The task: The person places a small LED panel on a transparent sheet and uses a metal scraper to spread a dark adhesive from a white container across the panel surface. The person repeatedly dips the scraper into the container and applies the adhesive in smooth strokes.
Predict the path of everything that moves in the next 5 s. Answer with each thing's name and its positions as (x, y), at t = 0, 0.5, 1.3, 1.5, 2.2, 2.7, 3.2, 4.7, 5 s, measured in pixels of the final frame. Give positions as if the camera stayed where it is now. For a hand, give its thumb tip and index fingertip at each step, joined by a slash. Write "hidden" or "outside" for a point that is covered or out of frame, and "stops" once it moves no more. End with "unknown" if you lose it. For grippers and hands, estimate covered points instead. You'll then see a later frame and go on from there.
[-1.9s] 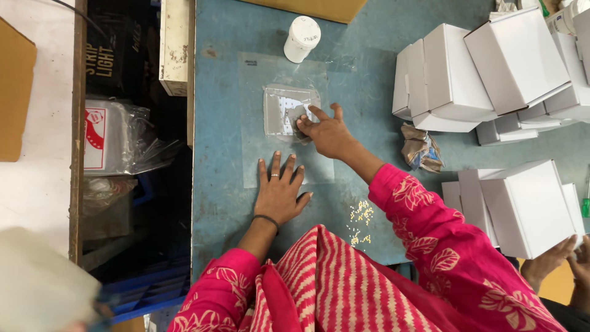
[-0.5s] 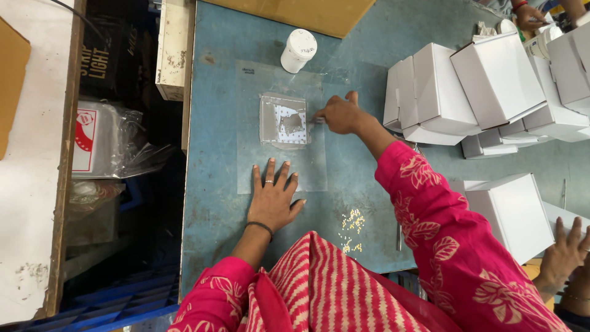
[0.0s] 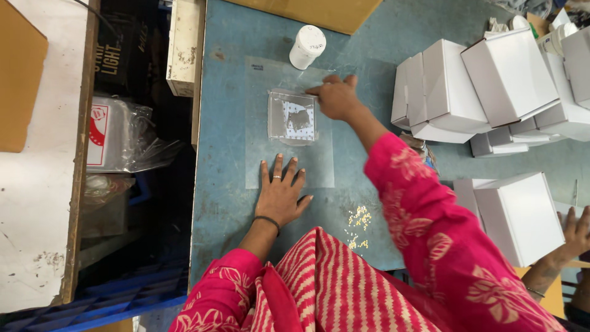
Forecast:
metal scraper: (312, 93) (312, 124) (312, 130) (314, 98) (312, 136) (297, 93) (302, 129) (295, 123) (300, 142)
right hand: (323, 102)/(309, 97) (321, 126)/(311, 126) (330, 133)/(313, 133) (325, 108)/(310, 103) (320, 139)/(309, 138) (307, 102)/(294, 97) (317, 131)/(299, 131) (306, 127)/(293, 126) (311, 144)/(296, 142)

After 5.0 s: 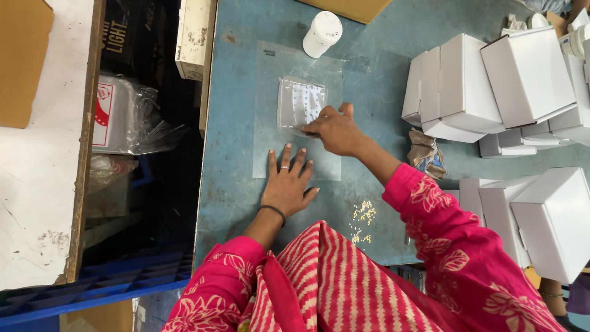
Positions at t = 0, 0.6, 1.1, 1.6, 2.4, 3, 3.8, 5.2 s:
metal scraper: (309, 132) (296, 116) (327, 129) (325, 90) (290, 83) (328, 94) (291, 75) (309, 87)
right hand: (320, 134)/(305, 131) (306, 115)/(289, 120) (337, 126)/(318, 134) (335, 95)/(319, 90) (303, 80)/(286, 85) (344, 84)/(328, 98) (299, 80)/(288, 76) (313, 90)/(303, 88)

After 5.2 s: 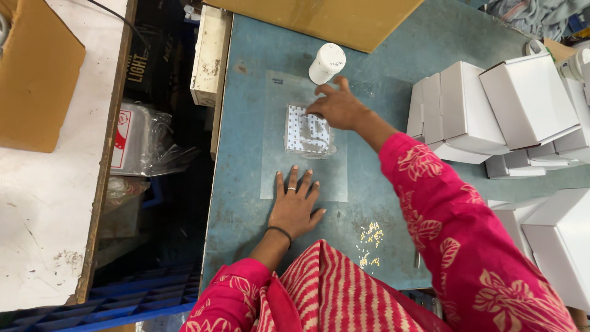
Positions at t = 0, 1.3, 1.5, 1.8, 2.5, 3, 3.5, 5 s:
metal scraper: (314, 113) (337, 145) (315, 125) (317, 141) (310, 144) (333, 152) (301, 101) (307, 103)
right hand: (318, 116)/(309, 114) (342, 145)/(332, 143) (320, 128)/(309, 127) (321, 141)/(311, 141) (316, 140)/(304, 143) (337, 154)/(328, 153) (312, 103)/(298, 105) (317, 108)/(302, 112)

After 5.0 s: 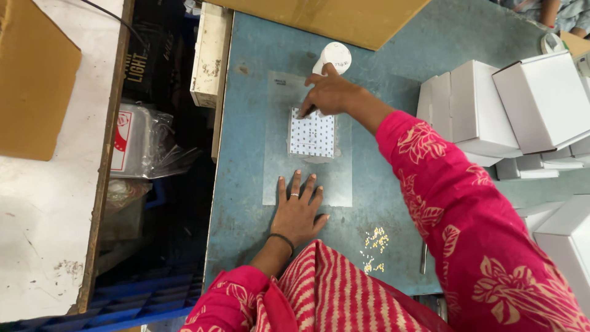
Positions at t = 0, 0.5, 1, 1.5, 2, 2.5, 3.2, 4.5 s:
metal scraper: (307, 112) (337, 119) (350, 101) (335, 89) (324, 91) stops
transparent stencil sheet: (309, 139) (309, 139) (309, 139) (309, 139) (309, 139) (309, 139) (302, 141) (323, 91)
left hand: (327, 217)/(319, 188) (326, 217)/(319, 189) (327, 216)/(319, 187) (325, 216)/(318, 189) (325, 221)/(318, 193) (277, 200)/(293, 191) (289, 201)/(307, 183) (308, 83)/(308, 81)
right hand: (319, 113)/(303, 118) (348, 111)/(332, 123) (355, 109)/(343, 101) (338, 96)/(354, 43) (357, 169)/(382, 149) (398, 315)/(412, 296) (340, 197)/(358, 183) (303, 165)/(298, 152)

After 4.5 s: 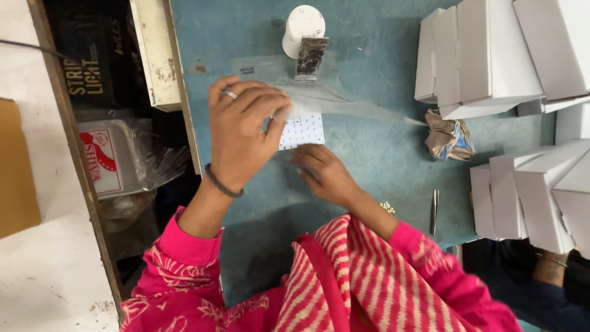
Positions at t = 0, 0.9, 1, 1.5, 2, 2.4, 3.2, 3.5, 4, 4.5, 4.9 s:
metal scraper: (310, 58) (310, 58) (310, 58) (310, 58) (310, 58) (310, 58) (322, 63) (333, 74) (346, 87) (382, 178) (382, 178)
white paste jar: (301, 37) (301, 37) (301, 37) (301, 37) (301, 37) (301, 37) (315, 37) (280, 23) (257, 189) (341, 252) (343, 278)
white round jar lid: (306, 24) (306, 24) (306, 24) (306, 24) (306, 24) (306, 24) (318, 28) (282, 14) (257, 182) (347, 251) (349, 276)
white square LED panel: (297, 124) (369, 163) (375, 179) (379, 185) stops
transparent stencil sheet: (309, 95) (319, 108) (315, 121) (299, 136) stops
left hand: (286, 109)/(285, 107) (295, 136)/(293, 136) (298, 156)/(297, 155) (281, 195)/(284, 194) (280, 208)/(279, 185) (245, 91)/(229, 66) (311, 55)/(314, 11) (298, 42)/outside (281, 203)/(266, 172) (352, 270)/(349, 228) (360, 293)/(352, 260)
right hand: (303, 173)/(295, 163) (340, 180)/(338, 149) (366, 189)/(362, 161) (423, 244)/(441, 232) (425, 239)/(438, 226) (366, 98)/(369, 82) (336, 65)/(336, 49) (352, 78)/(356, 71) (369, 99)/(380, 83) (335, 265)/(349, 236) (346, 289)/(355, 263)

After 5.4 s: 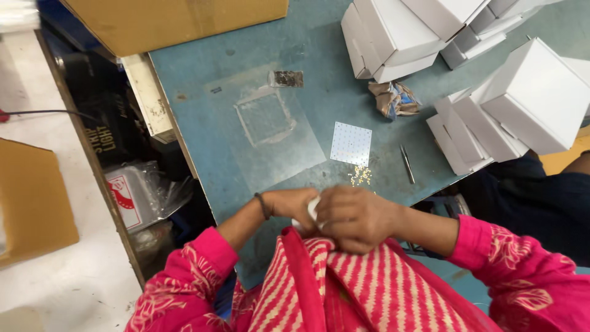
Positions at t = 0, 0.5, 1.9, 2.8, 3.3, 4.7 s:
metal scraper: (286, 79) (286, 79) (283, 76) (315, 98) (294, 117) (288, 134)
white paste jar: (311, 215) (298, 206) (243, 156) (279, 117) (281, 118) (285, 123)
white round jar lid: (316, 209) (301, 203) (283, 193) stops
left hand: (313, 236)/(327, 223) (296, 223)/(300, 200) (259, 163)/(243, 142) (293, 127)/(273, 102) (299, 129)/(277, 102) (294, 130)/(277, 107)
right hand: (333, 236)/(323, 228) (314, 219)/(296, 209) (298, 88)/(301, 70) (330, 108)/(320, 92) (318, 135)/(294, 120) (316, 152)/(291, 146)

